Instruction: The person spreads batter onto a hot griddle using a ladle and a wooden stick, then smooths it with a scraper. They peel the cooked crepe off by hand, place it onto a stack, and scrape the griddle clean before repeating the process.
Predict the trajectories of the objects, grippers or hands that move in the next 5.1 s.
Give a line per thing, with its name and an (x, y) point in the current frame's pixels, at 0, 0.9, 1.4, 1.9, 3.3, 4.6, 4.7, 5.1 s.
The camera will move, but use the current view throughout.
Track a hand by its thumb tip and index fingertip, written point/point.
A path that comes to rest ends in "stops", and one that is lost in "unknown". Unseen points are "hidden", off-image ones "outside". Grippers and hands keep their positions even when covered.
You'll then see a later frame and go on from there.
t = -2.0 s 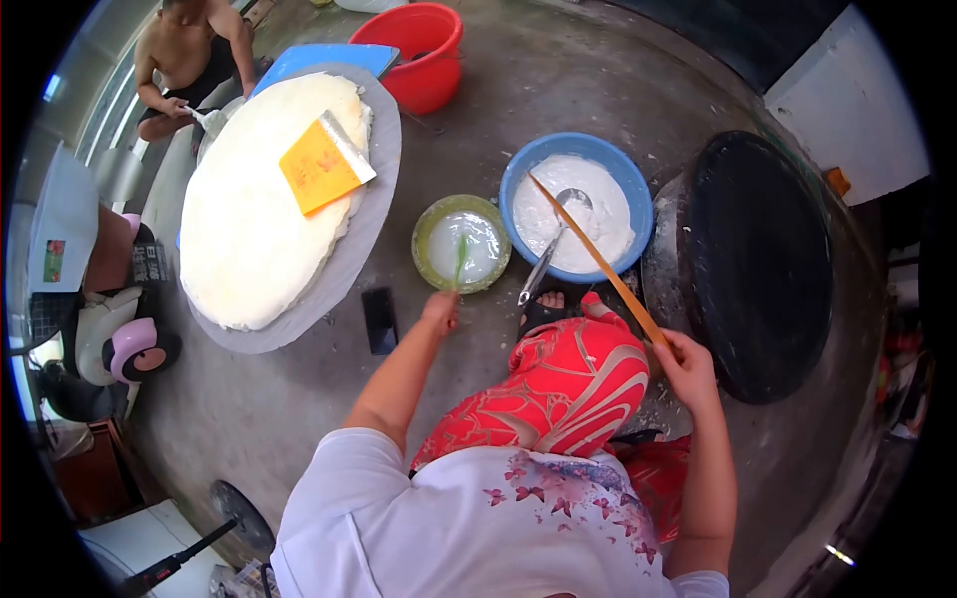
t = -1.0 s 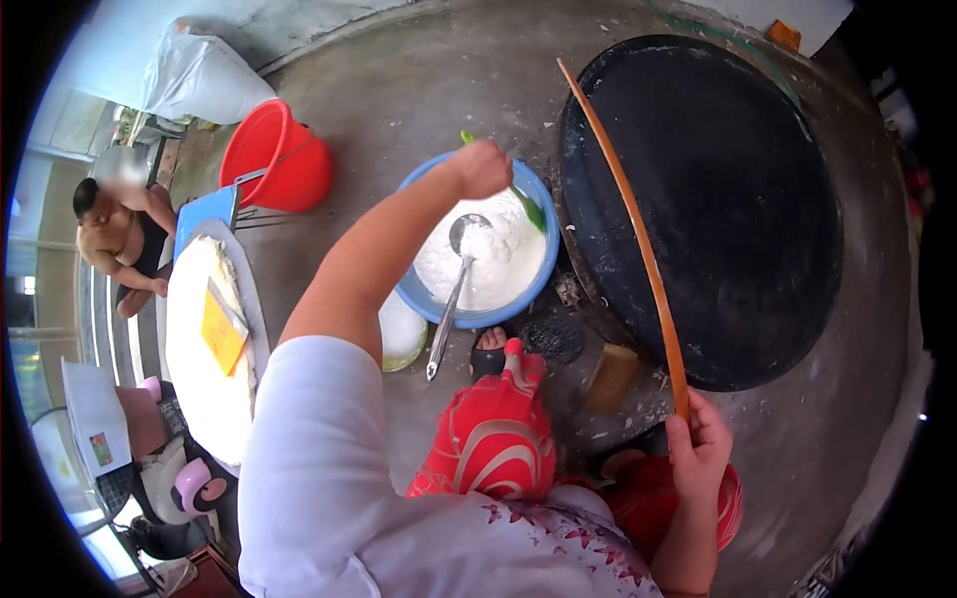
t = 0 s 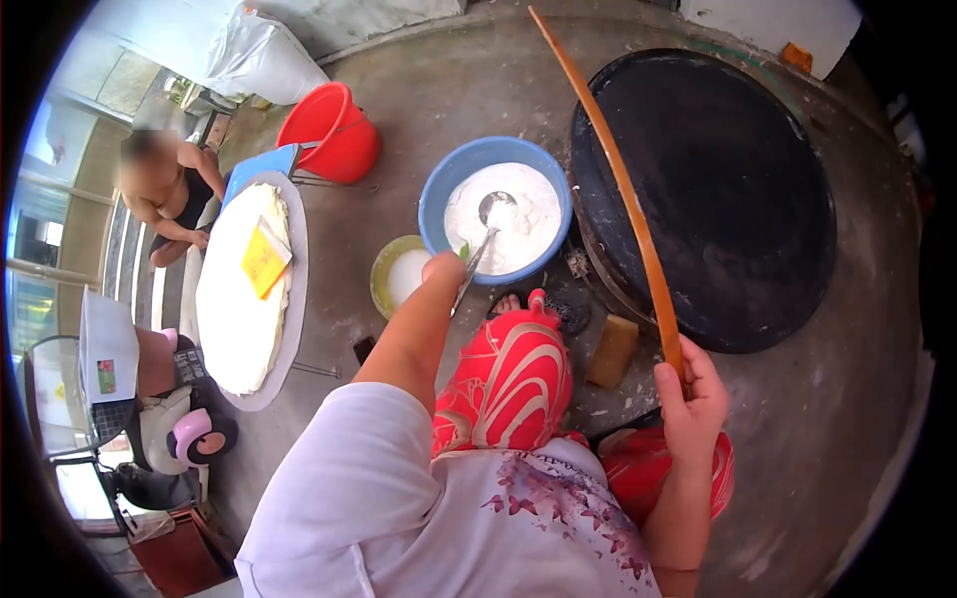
long wooden spreading stick: (630, 202) (571, 228) (557, 224) (557, 210) (574, 206) (565, 214) (564, 216) (559, 221)
green spatula: (462, 254) (406, 276) (415, 310) (473, 220) (520, 231) (468, 260) (448, 253) (433, 239)
left hand: (456, 272)/(454, 273) (411, 292)/(422, 293) (421, 317)/(427, 318) (458, 256)/(460, 250) (514, 256)/(514, 262) (450, 266)/(449, 268) (434, 254)/(432, 255) (418, 237)/(418, 238)
right hand: (659, 369)/(671, 337) (620, 362)/(629, 335) (605, 344)/(612, 322) (604, 331)/(611, 309) (616, 324)/(627, 302) (607, 323)/(616, 301) (605, 321)/(615, 299) (600, 319)/(609, 297)

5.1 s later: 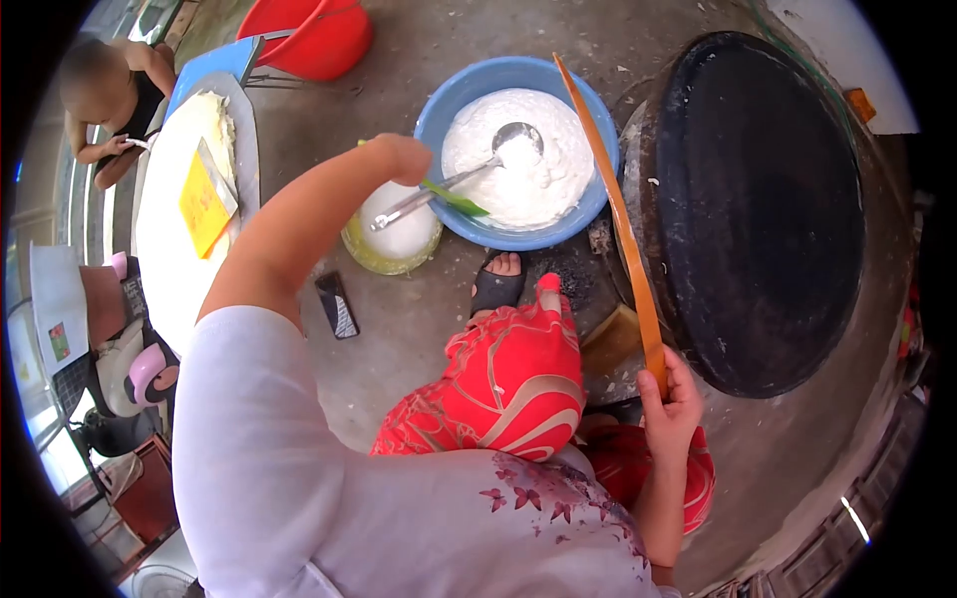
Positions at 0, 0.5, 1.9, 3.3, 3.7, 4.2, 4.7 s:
long wooden spreading stick: (624, 224) (622, 223) (633, 218) (639, 229) (643, 225) (646, 242) (632, 261)
green spatula: (434, 188) (479, 219) (501, 222) (373, 284) (387, 320) stops
metal ladle: (456, 179) (456, 179) (456, 179) (456, 179) (448, 168) (497, 201) (488, 214)
left hand: (412, 176)/(410, 175) (433, 213)/(430, 213) (476, 238)/(471, 239) (402, 274)/(402, 275) (402, 198)/(400, 160) (492, 218)/(499, 231) (457, 230)/(456, 227)
right hand: (644, 374)/(658, 346) (645, 379)/(660, 351) (650, 379)/(667, 350) (647, 379)/(662, 354) (651, 377)/(666, 352) (653, 395)/(671, 369) (646, 408)/(666, 381)

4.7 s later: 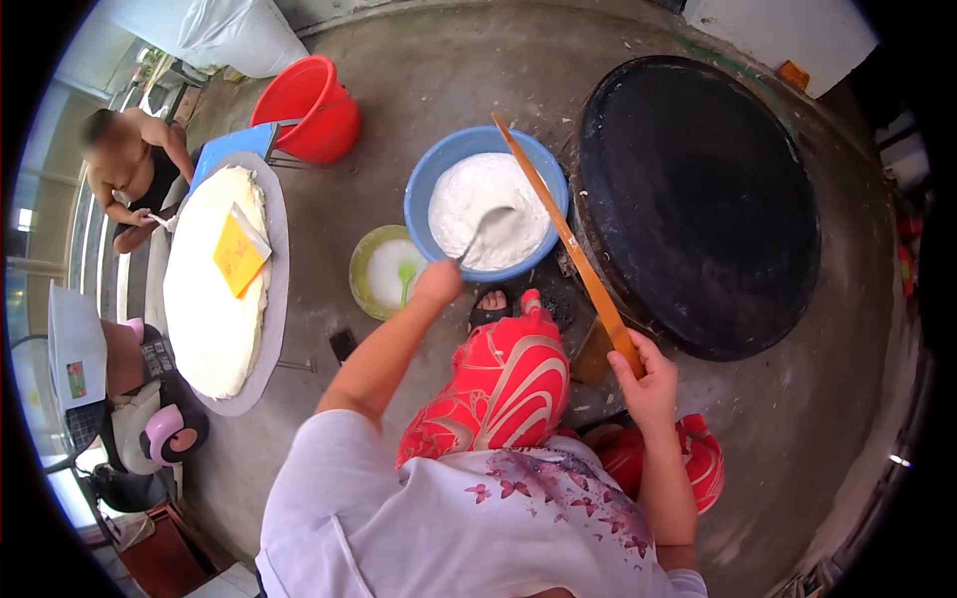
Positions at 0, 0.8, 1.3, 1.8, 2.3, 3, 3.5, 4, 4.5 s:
long wooden spreading stick: (570, 242) (574, 244) (582, 238) (579, 237) (573, 243) (582, 238) (578, 241) (592, 232) (597, 238)
metal ladle: (468, 248) (427, 234) (462, 242) (455, 244) (436, 238) (462, 225) (468, 256) (444, 261) (468, 250)
left hand: (447, 267)/(446, 267) (414, 261)/(416, 264) (444, 260)/(441, 263) (444, 266)/(441, 270) (425, 267)/(425, 266) (451, 262)/(448, 260) (452, 275)/(446, 278) (426, 280)/(443, 283) (455, 262)/(472, 266)

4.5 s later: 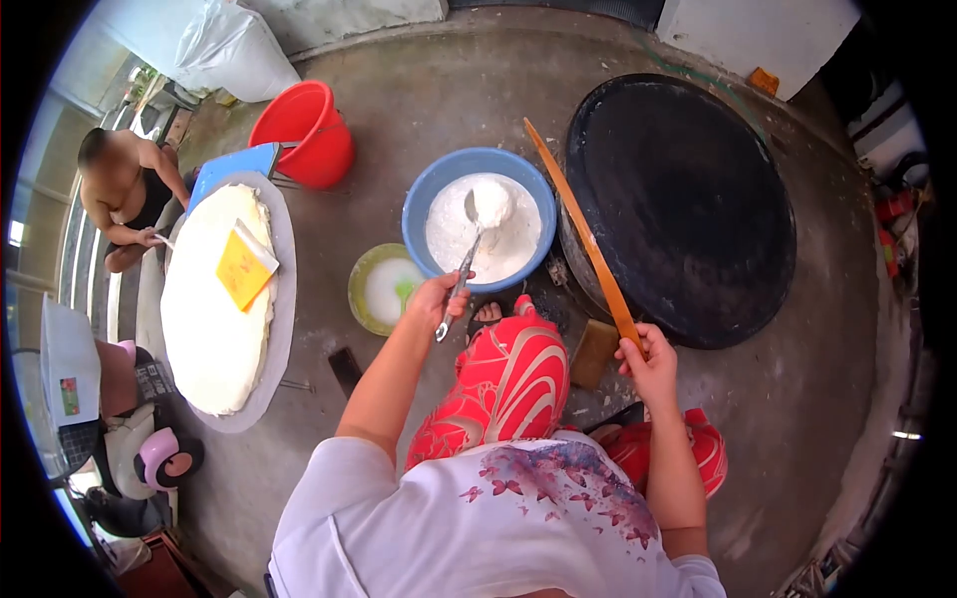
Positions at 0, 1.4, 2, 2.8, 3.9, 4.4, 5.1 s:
long wooden spreading stick: (588, 239) (686, 227) (650, 199) (674, 151) (636, 150) (698, 153) (718, 152)
metal ladle: (467, 262) (583, 149) (591, 163) (631, 67) (472, 247) stops
left hand: (456, 272)/(472, 275) (579, 168)/(589, 173) (592, 198)/(587, 178) (620, 77)/(655, 74) (462, 263)/(481, 254) stops
right hand: (624, 340)/(627, 330) (699, 325)/(712, 297) (675, 281)/(680, 250) (694, 224)/(698, 195) (666, 228)/(669, 200) (704, 210)/(712, 185) (719, 207)/(729, 186)

